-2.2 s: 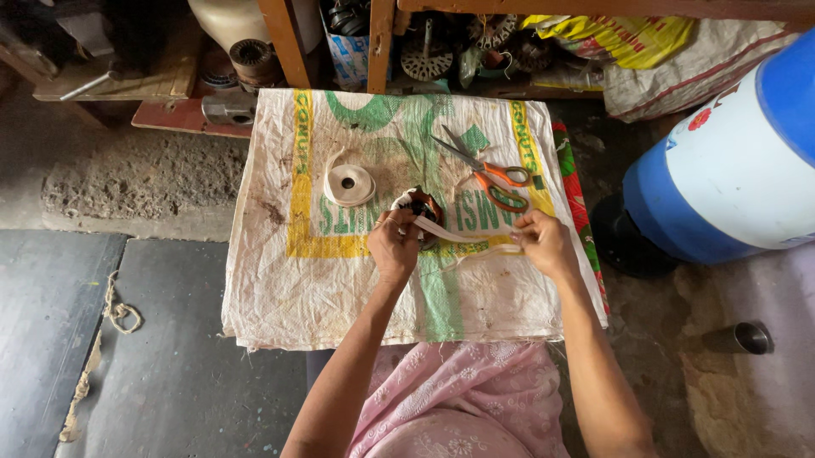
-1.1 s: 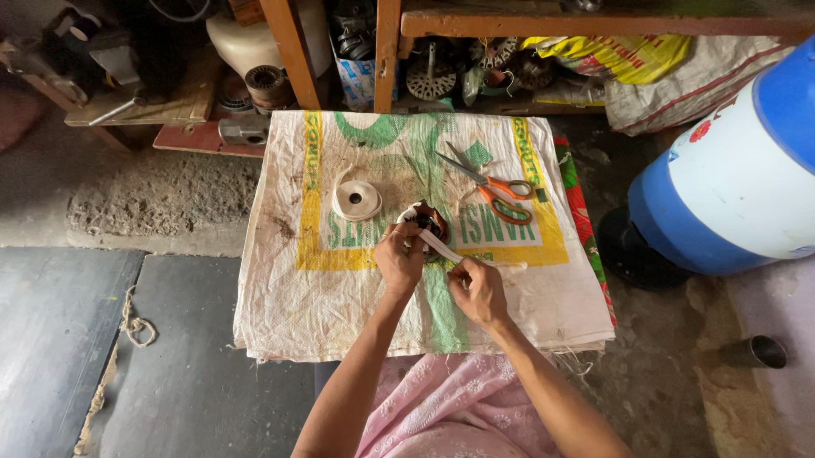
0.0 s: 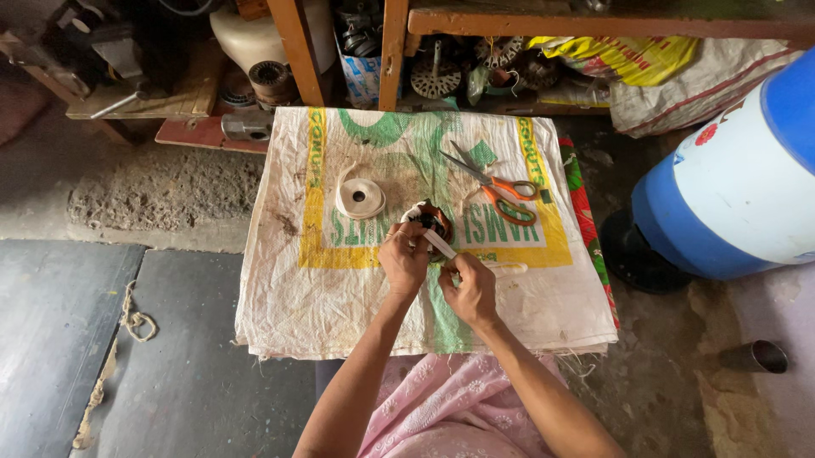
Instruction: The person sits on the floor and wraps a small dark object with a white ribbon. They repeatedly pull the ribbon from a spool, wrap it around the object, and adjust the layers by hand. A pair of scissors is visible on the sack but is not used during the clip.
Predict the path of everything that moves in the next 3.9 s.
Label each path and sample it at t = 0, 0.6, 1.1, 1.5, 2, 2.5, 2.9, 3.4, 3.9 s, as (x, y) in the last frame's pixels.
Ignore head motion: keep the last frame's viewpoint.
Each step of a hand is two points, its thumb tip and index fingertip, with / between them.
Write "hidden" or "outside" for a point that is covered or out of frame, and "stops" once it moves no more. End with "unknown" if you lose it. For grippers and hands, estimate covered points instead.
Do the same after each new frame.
right hand: (445, 271)/(451, 269) (445, 273)/(452, 273) (443, 272)/(448, 270) (446, 268)/(449, 273) (450, 267)/(449, 276) (436, 258)/(439, 260) (445, 242)/(458, 239) (433, 224)/(422, 232) (431, 227)/(428, 234)

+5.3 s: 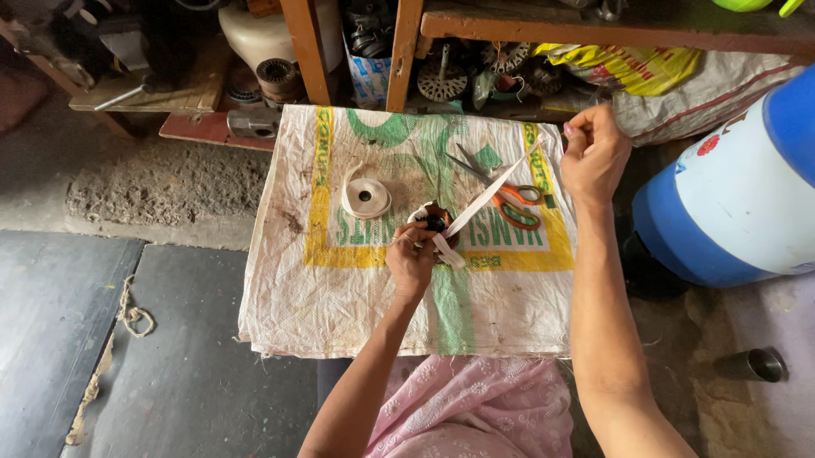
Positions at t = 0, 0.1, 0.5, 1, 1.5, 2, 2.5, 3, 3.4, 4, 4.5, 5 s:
white ribbon strip: (481, 201) (484, 206) (453, 232) (448, 237) (443, 246) (442, 239) (442, 224) (441, 198) (454, 202) (448, 217) (440, 223) (435, 228)
right hand: (570, 125)/(572, 126) (550, 155)/(562, 146) (457, 260)/(466, 262) (452, 265)/(451, 269) (444, 286)/(440, 280) (458, 222)/(463, 208) (456, 185)/(458, 188) (454, 150)/(458, 155) (486, 178)/(488, 156) (442, 213)/(475, 232) (440, 207)/(449, 211) (427, 225)/(431, 222)

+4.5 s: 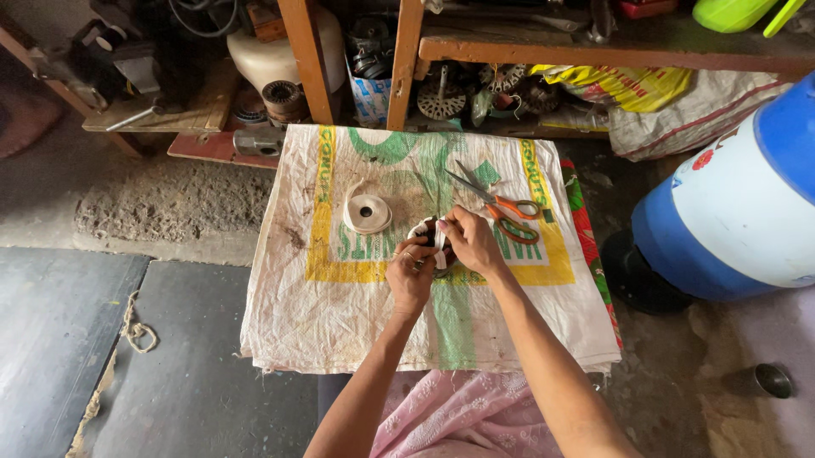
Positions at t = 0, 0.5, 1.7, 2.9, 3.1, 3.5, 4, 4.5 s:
left hand: (430, 256)/(433, 248) (431, 255)/(434, 247) (430, 258)/(435, 249) (432, 266)/(437, 256) (429, 267)/(438, 255) (447, 276)/(436, 258) (452, 274)/(437, 260) (446, 270)/(442, 257)
right hand: (439, 222)/(448, 226) (427, 240)/(431, 237) (428, 225)/(441, 226) (430, 214)/(435, 223) (431, 215)/(434, 222) (429, 213)/(435, 221) (439, 208)/(442, 216) (440, 217)/(446, 225)

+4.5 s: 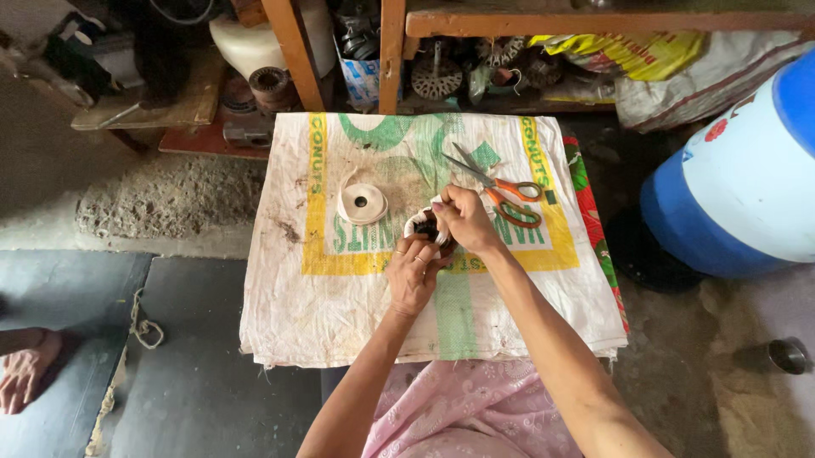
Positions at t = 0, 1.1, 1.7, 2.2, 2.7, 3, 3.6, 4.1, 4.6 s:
white ribbon strip: (441, 226) (430, 213) (426, 209) (430, 218) (425, 219) (423, 216) (429, 229) stops
left hand: (442, 260)/(437, 247) (449, 245)/(439, 248) (439, 223)/(428, 238) (430, 222)/(424, 225) (434, 211)/(424, 220) (434, 210)/(424, 218) (444, 265)/(433, 241) (436, 264)/(430, 249) (427, 267)/(431, 250)
right hand: (434, 205)/(441, 214) (429, 211)/(436, 219) (435, 187)/(431, 182) (433, 236)/(434, 219) (426, 243)/(439, 243) (424, 239)/(435, 241) (424, 220)/(434, 233) (425, 216)/(436, 232) (427, 213)/(433, 230)

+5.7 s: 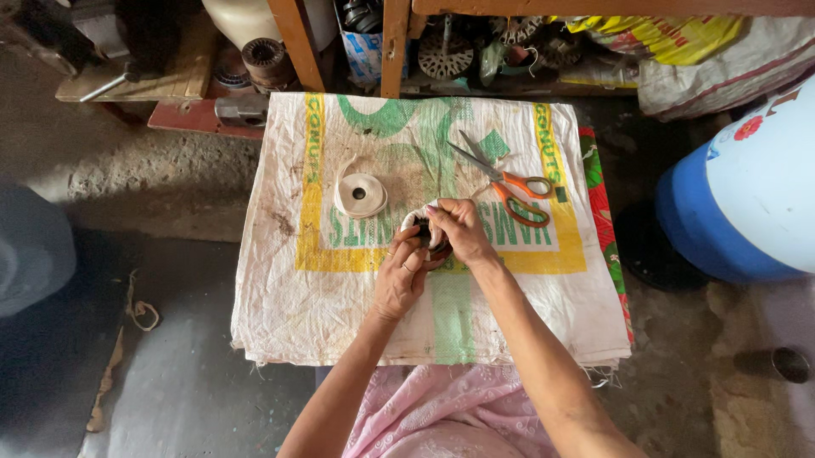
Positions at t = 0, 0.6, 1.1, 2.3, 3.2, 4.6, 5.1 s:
white ribbon strip: (433, 229) (436, 233) (438, 231) (473, 266) (470, 276) (427, 274) (440, 307)
right hand: (428, 210)/(432, 229) (433, 228)/(435, 242) (435, 230)/(442, 247) (530, 279)/(524, 285) (510, 265)/(510, 268) (428, 311)/(427, 314) (465, 283)/(463, 284)

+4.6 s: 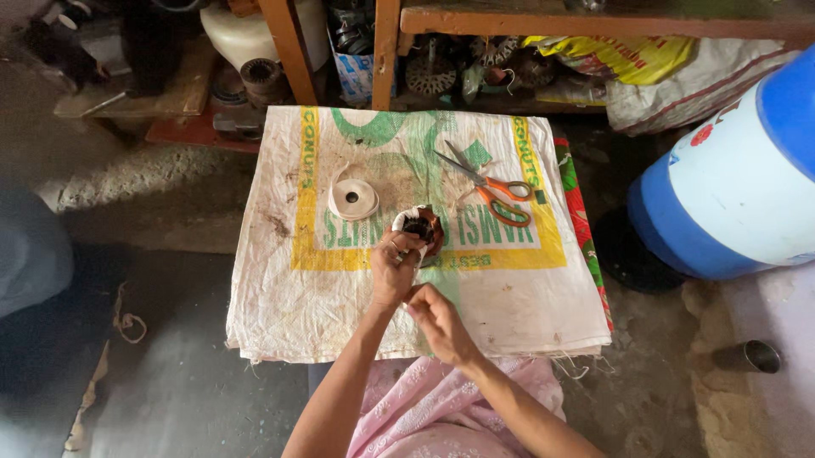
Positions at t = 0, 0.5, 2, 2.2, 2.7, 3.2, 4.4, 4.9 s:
white ribbon strip: (416, 270) (428, 302) (426, 289) (424, 279) (421, 268) (421, 269) (425, 287) (424, 286)
right hand: (417, 304)/(417, 307) (452, 280)/(450, 281) (436, 274)/(444, 275) (434, 272)/(441, 271) (426, 264)/(432, 262) (427, 268)/(434, 260) (447, 250)/(445, 249) (427, 233)/(417, 242)

